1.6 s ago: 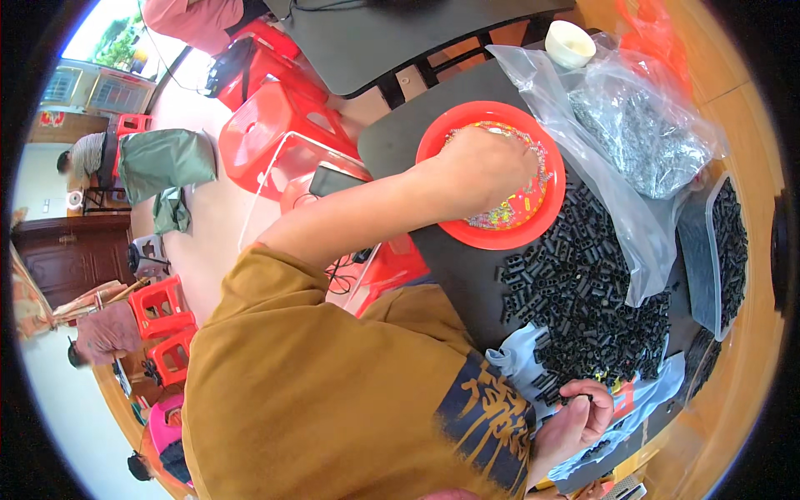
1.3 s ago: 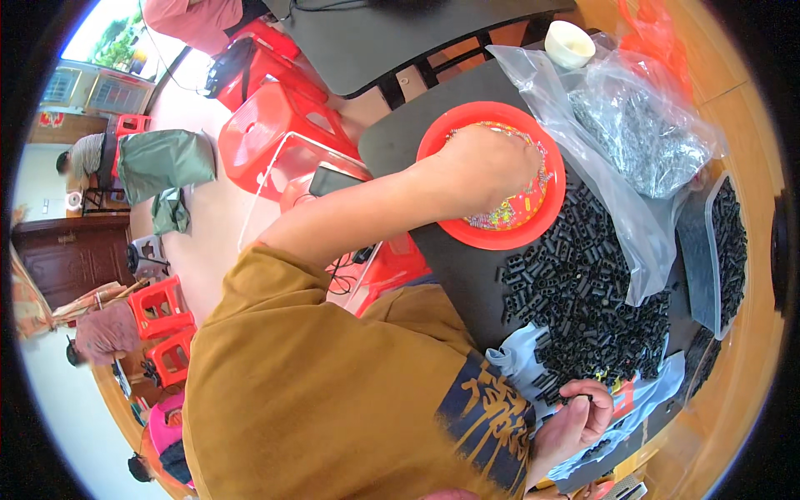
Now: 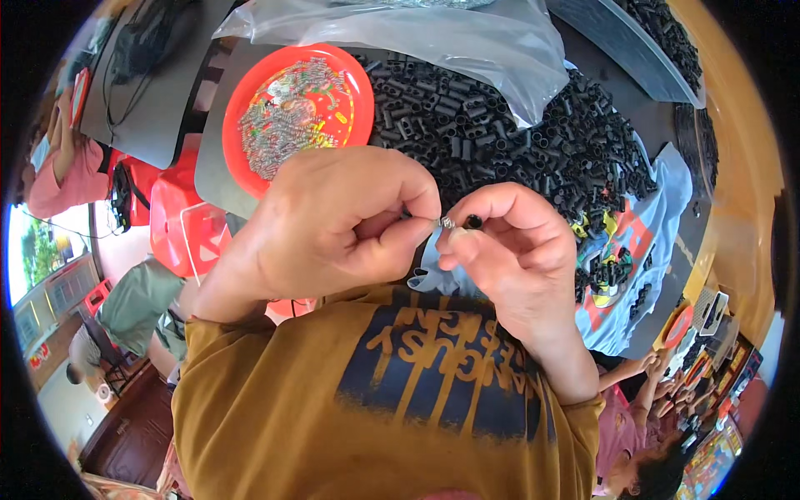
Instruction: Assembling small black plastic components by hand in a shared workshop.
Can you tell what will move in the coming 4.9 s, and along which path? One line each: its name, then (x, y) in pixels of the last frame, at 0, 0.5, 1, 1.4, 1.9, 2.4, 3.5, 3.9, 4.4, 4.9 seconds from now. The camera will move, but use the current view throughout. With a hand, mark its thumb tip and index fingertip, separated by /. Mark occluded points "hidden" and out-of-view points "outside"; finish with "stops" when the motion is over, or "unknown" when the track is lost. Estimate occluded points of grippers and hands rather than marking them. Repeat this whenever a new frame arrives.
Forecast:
small black plastic plunger: (472, 222) (397, 223) (381, 158) (381, 134) (364, 151) (429, 199) (511, 261) (555, 270) (548, 214) (546, 210)
small metal spring: (446, 224) (378, 209) (357, 162) (353, 161) (348, 160) (405, 211) (505, 258) (554, 269) hidden hidden
black plastic sleeve: hidden hidden hidden hidden hidden hidden hidden (496, 215) (474, 176) hidden
left hand: (405, 225)/(409, 217) (354, 201)/(356, 198) (332, 161)/(337, 160) (341, 164)/(341, 146) (292, 123)/(285, 108) (385, 223)/(396, 193) (478, 256)/(509, 238) (459, 108)/(547, 166) (484, 132)/(512, 130) (529, 178)/(548, 160)
right hand: (443, 239)/(450, 217) (393, 217)/(393, 201) (371, 175)/(369, 161) (371, 146)/(366, 135) (348, 170)/(351, 159) (412, 216)/(408, 201) (488, 273)/(514, 252) (522, 278)/(553, 256) (528, 231)/(558, 235) (532, 217)/(556, 225)

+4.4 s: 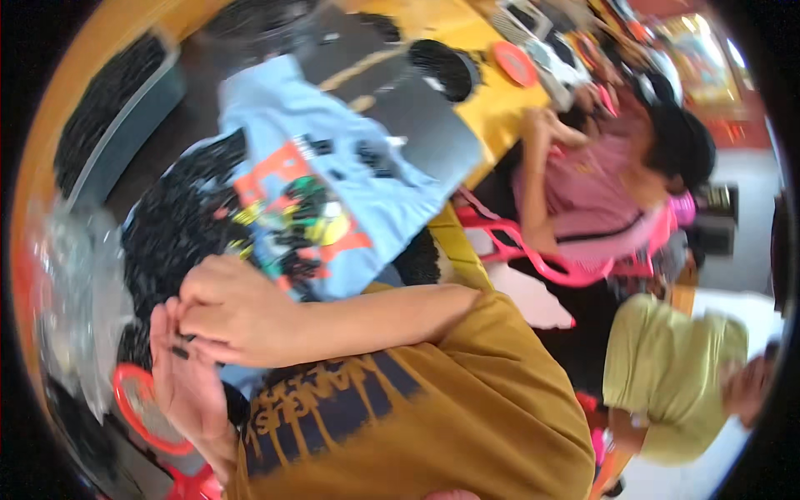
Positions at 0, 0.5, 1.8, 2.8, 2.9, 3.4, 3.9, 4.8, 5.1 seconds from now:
small black plastic plunger: (188, 336) (196, 322) (161, 311) (164, 306) (160, 309) (179, 321) (184, 321) (193, 322) (195, 329)
black plastic sleeve: (180, 352) hidden (143, 321) (151, 314) (148, 317) (179, 326) (187, 326) (197, 326) (199, 333)
left hand: (150, 345)/(161, 306) (180, 321)/(185, 278) (131, 330)/(132, 316) (146, 323)/(138, 308) (143, 327)/(134, 309) (172, 331)/(159, 310) (199, 335)/(155, 299) (223, 323)/(168, 294) (228, 327)/(168, 299)
right hand: (204, 346)/(201, 334) (206, 326)/(208, 316) (167, 331)/(161, 313) (172, 325)/(169, 309) (170, 327)/(167, 312) (192, 330)/(179, 322) (195, 323)/(173, 314) (193, 324)/(179, 327) (193, 319)/(181, 329)

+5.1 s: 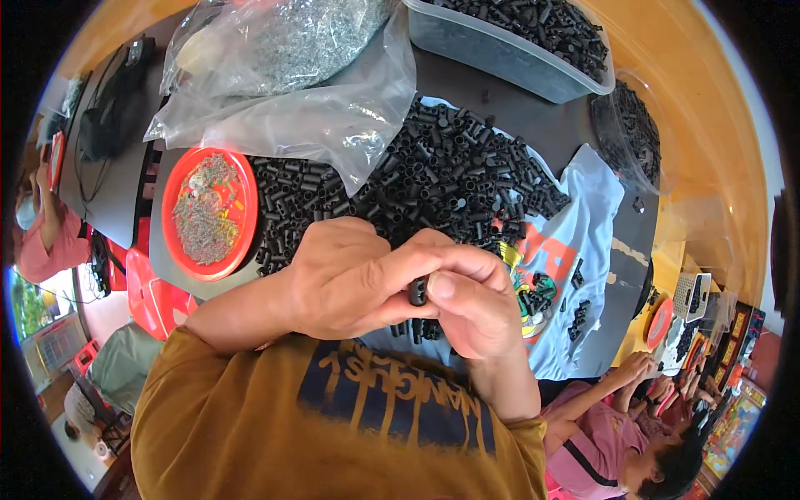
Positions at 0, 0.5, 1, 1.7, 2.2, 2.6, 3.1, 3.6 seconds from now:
left hand: (422, 305)/(449, 248) (422, 307)/(453, 251) (423, 307)/(454, 251) (429, 302)/(444, 243) (422, 299)/(433, 247) (419, 292)/(428, 248) (423, 296)/(444, 251) (420, 295)/(445, 244)
right hand: (434, 282)/(413, 272) (437, 291)/(415, 270) (435, 295)/(415, 276) (430, 290)/(407, 278) (427, 290)/(406, 296) (436, 289)/(407, 290) (444, 290)/(414, 292) (557, 180)/(544, 178)

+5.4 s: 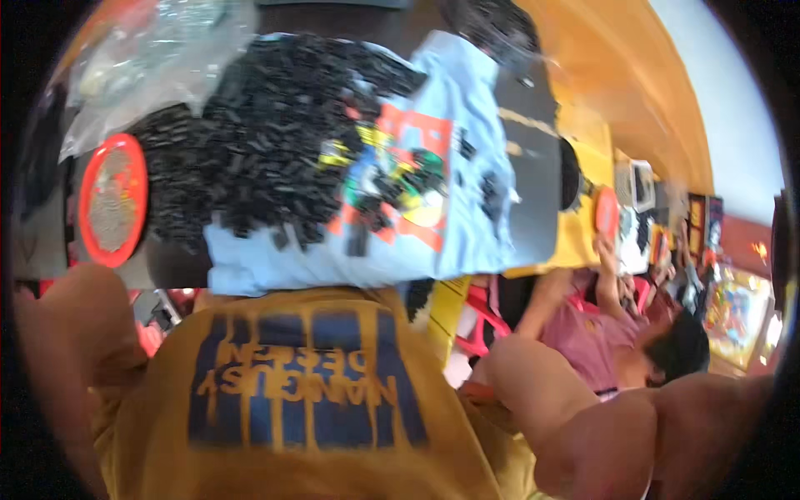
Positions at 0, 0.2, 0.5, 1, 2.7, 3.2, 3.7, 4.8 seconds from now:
left hand: (181, 360)/(170, 314) (266, 401)/(255, 356) (251, 462)/(230, 420) unknown
right hand: (497, 288)/(496, 285) (487, 300)/(487, 295) (478, 299)/(479, 292) (587, 256)/(590, 246) unknown

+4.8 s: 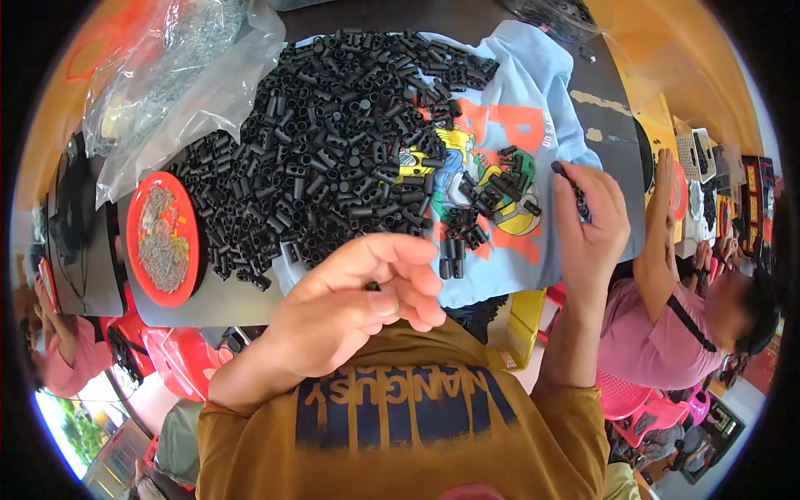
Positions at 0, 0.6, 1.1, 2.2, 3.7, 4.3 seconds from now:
small black plastic plunger: hidden hidden hidden (341, 305) (379, 288) (330, 302)
left hand: (383, 284)/(424, 248) (383, 283)/(414, 252) (395, 296)/(431, 256) (338, 316)/(319, 279) (178, 217)/(176, 206) (170, 220)/(168, 200)
right hand: (564, 186)/(569, 170) (557, 190)/(557, 168) (535, 275)/(537, 242) (362, 306)/(354, 279) (376, 307)/(377, 280) (336, 319)/(331, 295)

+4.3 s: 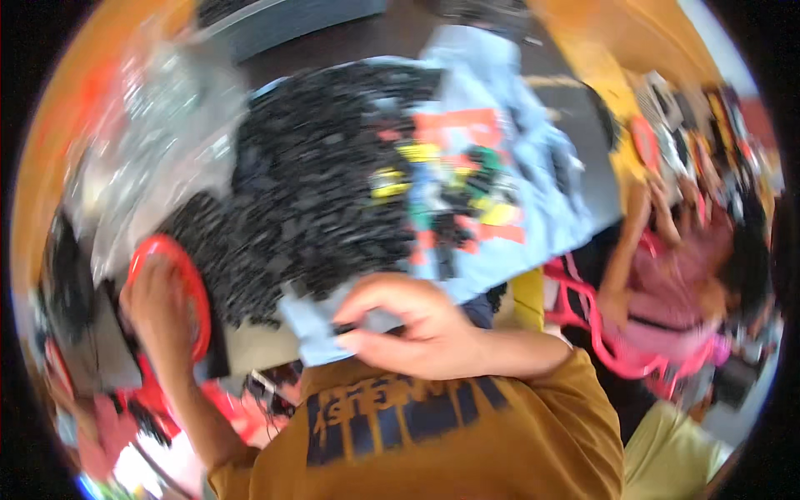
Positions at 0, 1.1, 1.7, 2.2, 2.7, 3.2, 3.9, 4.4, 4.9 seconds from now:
small black plastic plunger: (344, 329) (423, 418) (474, 347) (458, 318) (434, 317) (413, 316) (406, 328) (403, 330) (398, 329)
small metal spring: hidden (369, 391) (464, 354) (453, 322) (430, 319) (410, 316) (403, 329) stops
pile of black plastic parts: (312, 187) (312, 187) (312, 187) (312, 187) (312, 187) (304, 177) (310, 171) (321, 137) (326, 140)
left hand: (171, 282)/(165, 263) (348, 392)/(355, 396) (440, 357)/(459, 347) (432, 324)/(453, 310) (406, 341)/(445, 313) (371, 296)/(391, 248) (377, 287)/(398, 247) (341, 201)/(361, 150) (339, 220)/(364, 183)
right hand: (352, 343)/(343, 322) (422, 433)/(424, 416) (477, 359)/(476, 341) (455, 337)/(453, 312) (433, 341)/(426, 314) (410, 330)/(404, 304) (409, 336)/(406, 315) (408, 337)/(402, 317) (404, 332)/(399, 314)

